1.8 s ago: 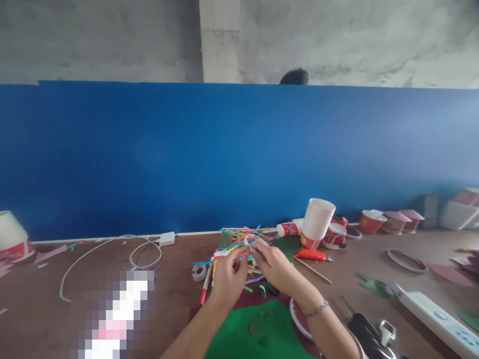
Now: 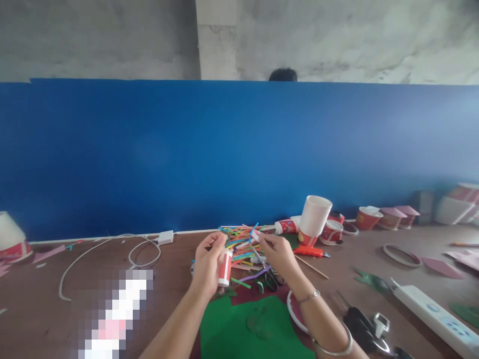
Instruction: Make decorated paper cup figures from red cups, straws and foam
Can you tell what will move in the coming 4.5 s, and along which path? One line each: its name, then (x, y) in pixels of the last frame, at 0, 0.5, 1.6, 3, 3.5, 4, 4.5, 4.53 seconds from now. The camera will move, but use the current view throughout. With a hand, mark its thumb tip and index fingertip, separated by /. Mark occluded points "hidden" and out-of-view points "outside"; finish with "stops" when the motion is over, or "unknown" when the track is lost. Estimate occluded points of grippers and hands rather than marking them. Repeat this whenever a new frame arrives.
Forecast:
brown foam cutout with pointed ears: (255, 237) (239, 247) stops
left hand: (191, 235)/(191, 242) (197, 238)/(203, 246) (199, 241)/(197, 247) (200, 243)/(198, 249) (201, 245)/(199, 253) (194, 241)/(194, 247) (199, 246)/(200, 250) (199, 246)/(200, 250)
right hand: (222, 241)/(225, 254) (209, 241)/(210, 246) (205, 243)/(208, 246) (202, 246)/(205, 256) (202, 250)/(203, 254) (205, 247)/(202, 243) (205, 248)/(203, 256) (206, 248)/(203, 256)

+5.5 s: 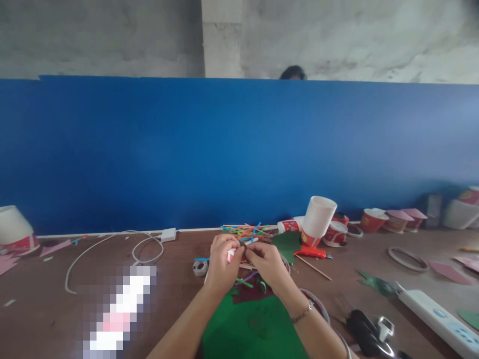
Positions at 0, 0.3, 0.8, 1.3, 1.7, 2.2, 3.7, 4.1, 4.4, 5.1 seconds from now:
red paper cup figure with blue straws: (229, 261) (229, 261) (229, 261) (229, 261) (224, 266) (238, 296) (243, 301) (242, 294) (232, 283) (232, 289)
brown foam cutout with pointed ears: (244, 250) (243, 250) (244, 248) (244, 254) (252, 244) (254, 252) (256, 256) (250, 250) hidden hidden
brown foam cutout with pointed ears: (265, 316) (265, 316) (265, 316) (265, 316) (265, 316) (265, 316) (265, 316) (265, 316) (267, 315) (254, 262)
left hand: (203, 246)/(204, 251) (203, 245)/(203, 251) (201, 241)/(199, 247) (202, 252)/(204, 256) (185, 243)/(189, 244) (215, 274)/(216, 280) (217, 278)/(219, 284) (212, 267)/(214, 273) (197, 256)/(200, 262) (209, 249)/(214, 248)
right hand: (207, 248)/(207, 258) (206, 248)/(206, 258) (210, 250)/(210, 259) (210, 251)/(206, 251) (216, 245)/(216, 248) (225, 238)/(225, 240) (218, 244)/(222, 246) (219, 242)/(215, 236) (228, 293)/(225, 302) (219, 266)/(212, 270)

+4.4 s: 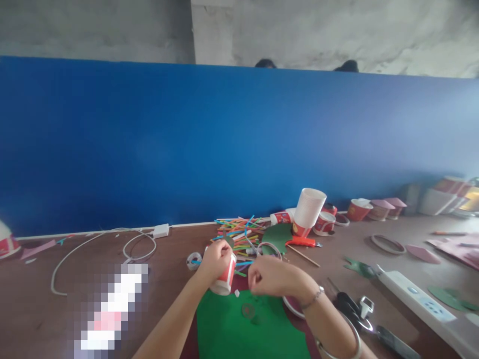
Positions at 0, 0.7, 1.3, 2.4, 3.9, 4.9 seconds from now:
brown foam cutout with pointed ears: (257, 301) (245, 252) hidden (237, 239) hidden (231, 243)
left hand: (191, 249)/(194, 254) (202, 242)/(206, 240) (194, 234)/(195, 237) (204, 243)/(206, 238) (183, 225)/(189, 230) (190, 226)/(201, 226)
right hand: (221, 282)/(217, 290) (211, 257)/(205, 261) (236, 262)/(231, 262) (211, 239)/(210, 242) (221, 242)/(221, 250) (201, 246)/(202, 233)

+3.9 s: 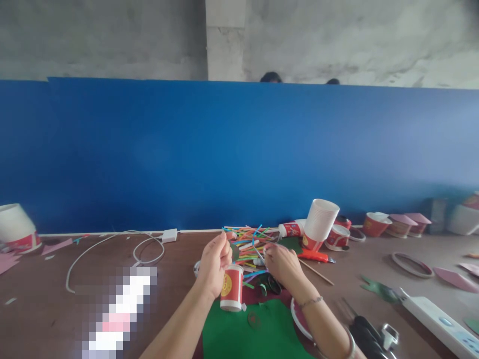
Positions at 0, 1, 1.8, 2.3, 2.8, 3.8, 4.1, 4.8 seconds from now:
left hand: (193, 233)/(198, 239) (200, 235)/(209, 236) (204, 252)/(206, 255) (205, 252)/(208, 256) (207, 254)/(210, 260) (204, 249)/(204, 253) (205, 249)/(206, 255) (198, 246)/(198, 249)
right hand: (230, 253)/(230, 262) (209, 257)/(211, 243) (213, 254)/(215, 261) (214, 253)/(215, 256) (214, 255)/(215, 260) (209, 250)/(207, 258) (209, 250)/(208, 258) (221, 258)/(215, 257)

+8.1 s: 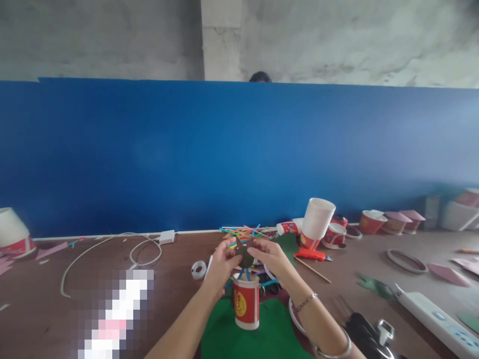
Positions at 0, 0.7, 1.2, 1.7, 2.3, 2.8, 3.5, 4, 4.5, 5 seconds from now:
red paper cup figure with blue straws: (246, 301) (240, 297) (237, 295) (237, 295) (233, 275) (243, 261) (243, 268) (240, 276) (239, 280) (239, 282)
brown foam cutout with pointed ears: (245, 255) (233, 258) (232, 257) (232, 257) (226, 242) (235, 229) (236, 231) (238, 240) (238, 243) (241, 243)
left hand: (207, 255)/(197, 238) (194, 249)/(194, 256) (186, 251)/(186, 245) (189, 295)/(176, 305) (188, 283)/(184, 291) (181, 232)/(181, 244) (187, 233)/(194, 235) (198, 246)/(192, 254) (199, 247)/(196, 256) (197, 245)/(194, 258)
right hand: (211, 247)/(211, 248) (224, 244)/(216, 237) (229, 258)/(228, 268) (214, 278)/(228, 294) (209, 246)/(210, 255) (223, 233)/(221, 239) (219, 236)/(213, 238) (218, 239)/(212, 249) (217, 243)/(218, 265) (215, 248)/(219, 268)

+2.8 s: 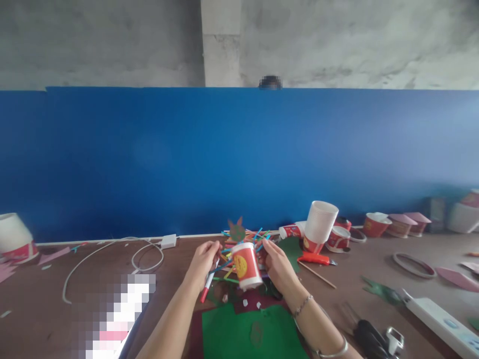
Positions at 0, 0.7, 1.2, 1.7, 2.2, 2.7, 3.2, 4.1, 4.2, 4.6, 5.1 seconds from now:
red paper cup figure with blue straws: (246, 266) (247, 273) (244, 282) (242, 286) (242, 288) (247, 289) (249, 290) (252, 294) (253, 295) (255, 291) (231, 297)
brown foam cutout with pointed ears: (237, 233) (239, 235) (240, 244) (241, 247) (244, 248) (246, 250) (245, 249) (246, 245) (246, 245) (244, 246) (231, 259)
left hand: (184, 236)/(183, 249) (190, 238)/(196, 240) (200, 251)/(195, 259) (201, 252)/(199, 261) (199, 250)/(197, 263) (203, 252)/(199, 266) (203, 250)/(201, 262) (206, 250)/(208, 253) (207, 250)/(208, 253) (211, 259)/(209, 250) (194, 264)/(188, 255)
right hand: (226, 238)/(223, 243) (221, 240)/(215, 242) (220, 244)/(214, 254) (220, 248)/(221, 270) (218, 252)/(223, 273) (214, 255)/(224, 270) (215, 252)/(223, 267) (215, 248)/(217, 261) (215, 249)/(218, 262) (214, 247)/(217, 261) (226, 336)/(216, 321)

